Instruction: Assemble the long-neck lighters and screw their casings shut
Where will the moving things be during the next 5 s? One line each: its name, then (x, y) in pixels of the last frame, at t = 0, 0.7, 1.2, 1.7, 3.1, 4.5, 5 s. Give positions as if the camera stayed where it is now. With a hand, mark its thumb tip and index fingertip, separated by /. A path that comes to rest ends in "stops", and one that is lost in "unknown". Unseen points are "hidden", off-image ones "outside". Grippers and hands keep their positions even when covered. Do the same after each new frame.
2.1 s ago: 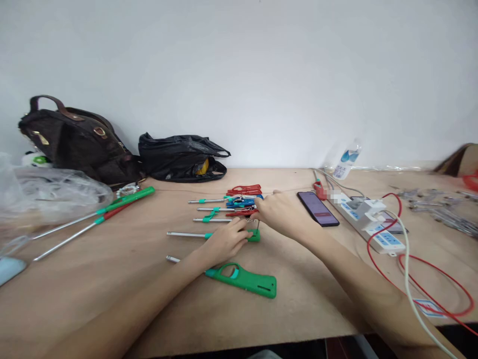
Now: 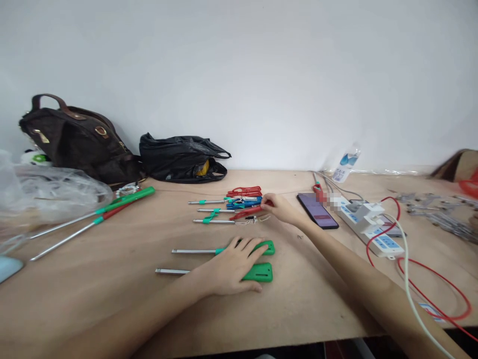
red lighter casing half: (248, 212) (254, 212) (247, 230) (251, 232) stops
lighter mechanism with metal neck: (220, 221) (220, 221) (220, 221) (233, 221) stops
left hand: (268, 297)/(274, 248) (267, 296)/(273, 248) (267, 295)/(272, 252) (231, 221)/(238, 222) (223, 220)/(229, 224) (222, 223)/(227, 228) (222, 222)/(232, 224)
right hand: (263, 206)/(262, 208) (267, 214)/(264, 212) (266, 229)/(266, 231) (264, 220)/(262, 219) (265, 223)/(266, 225) (273, 215)/(278, 218) (263, 229)/(262, 230)

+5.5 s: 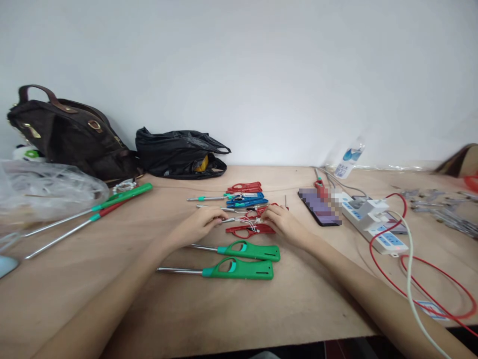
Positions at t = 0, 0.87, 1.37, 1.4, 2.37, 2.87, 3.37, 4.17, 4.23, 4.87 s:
lighter mechanism with metal neck: (231, 220) (229, 229) (231, 229) (231, 229) (232, 229) (196, 229) stops
left hand: (221, 219)/(228, 222) (219, 227)/(223, 232) (223, 229)/(226, 232) (223, 229)/(226, 231) (227, 225)/(228, 230) (235, 226)/(239, 229) stops
right hand: (266, 220)/(262, 223) (264, 224)/(259, 227) (263, 224)/(258, 226) (263, 224)/(258, 226) (256, 230)/(253, 231) (251, 224)/(252, 226) stops

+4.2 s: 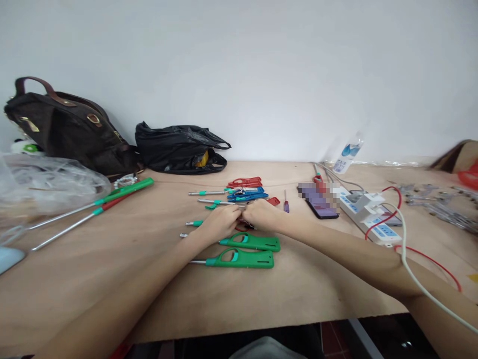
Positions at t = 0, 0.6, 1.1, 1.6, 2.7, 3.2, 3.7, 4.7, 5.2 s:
lighter mechanism with metal neck: (196, 223) (197, 223) (197, 223) (196, 223) (196, 223) (194, 224) (193, 226) (213, 226) (229, 224)
small teal trigger: (211, 206) (211, 206) (211, 206) (211, 206) (211, 206) (211, 206) (211, 206) (214, 206) (236, 215)
left hand: (236, 218)/(240, 220) (236, 219)/(239, 221) (237, 220)/(241, 223) (241, 221)/(241, 223) (240, 219)/(241, 219) (235, 220)/(240, 224) (238, 222)/(240, 225) (210, 208)/(217, 206) (238, 214)/(244, 217)
right hand: (247, 219)/(251, 221) (250, 220)/(252, 219) (255, 221)/(250, 220) (250, 221)/(245, 223) (256, 230)/(256, 225) (257, 224)/(253, 222) stops

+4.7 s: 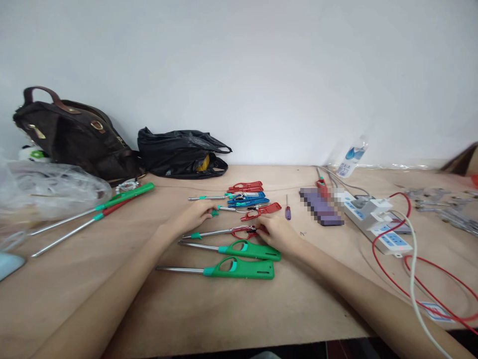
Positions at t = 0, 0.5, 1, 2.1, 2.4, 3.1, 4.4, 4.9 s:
lighter mechanism with metal neck: (213, 233) (228, 232) (187, 238) (195, 237) (195, 236) stops
small teal trigger: (214, 212) (236, 223) (243, 225) (245, 229) stops
left hand: (210, 214)/(217, 212) (237, 222)/(243, 224) (239, 224)/(245, 223) (241, 227)/(245, 230) (243, 226)/(246, 229) stops

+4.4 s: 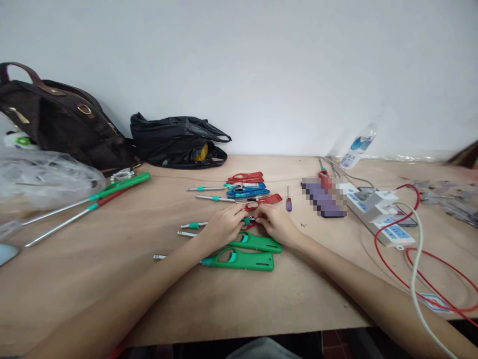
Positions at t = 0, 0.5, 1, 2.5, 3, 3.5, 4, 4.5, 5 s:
lighter mechanism with metal neck: (196, 225) (195, 226) (196, 225) (195, 225) (194, 225) (190, 226) (188, 226) (182, 226) (183, 223)
left hand: (242, 221)/(248, 221) (243, 220)/(249, 221) (243, 220)/(250, 221) (240, 227)/(243, 230) (237, 226)/(244, 231) (233, 227)/(248, 232) (232, 219)/(239, 223) (232, 215)/(238, 217) (227, 219)/(224, 224)
right hand: (261, 219)/(257, 221) (260, 218)/(257, 220) (260, 220)/(256, 221) (257, 226)/(254, 228) (257, 220)/(253, 219) (254, 223)/(252, 220) (255, 222)/(245, 219) (254, 221)/(246, 222) (253, 220)/(247, 218)

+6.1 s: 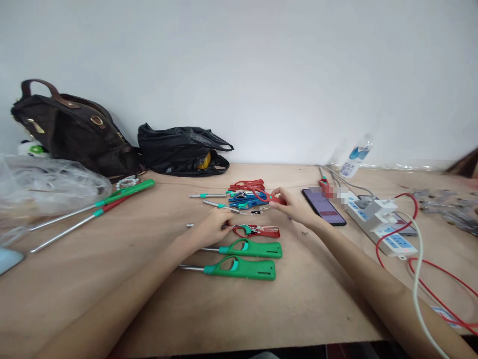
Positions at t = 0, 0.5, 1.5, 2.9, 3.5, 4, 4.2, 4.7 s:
red lighter casing half: (265, 196) (258, 217) (251, 229) (252, 223) (259, 223) (274, 222) (271, 224) (270, 227)
lighter mechanism with metal neck: (191, 225) (190, 226) (189, 225) (200, 210) (240, 217) (236, 211) (239, 217) (239, 222)
left hand: (229, 225)/(228, 230) (232, 228)/(239, 222) (233, 227)/(234, 228) (229, 217)/(235, 221) (240, 221)/(243, 214) (225, 211)/(228, 207) (233, 217)/(232, 218) (241, 226)/(235, 224)
right hand: (271, 202)/(272, 201) (263, 224)/(257, 213) (257, 236)/(254, 226) (257, 229)/(253, 223) (251, 224)/(253, 223) (255, 220)/(257, 218) (253, 224)/(255, 222) (252, 226)/(254, 227)

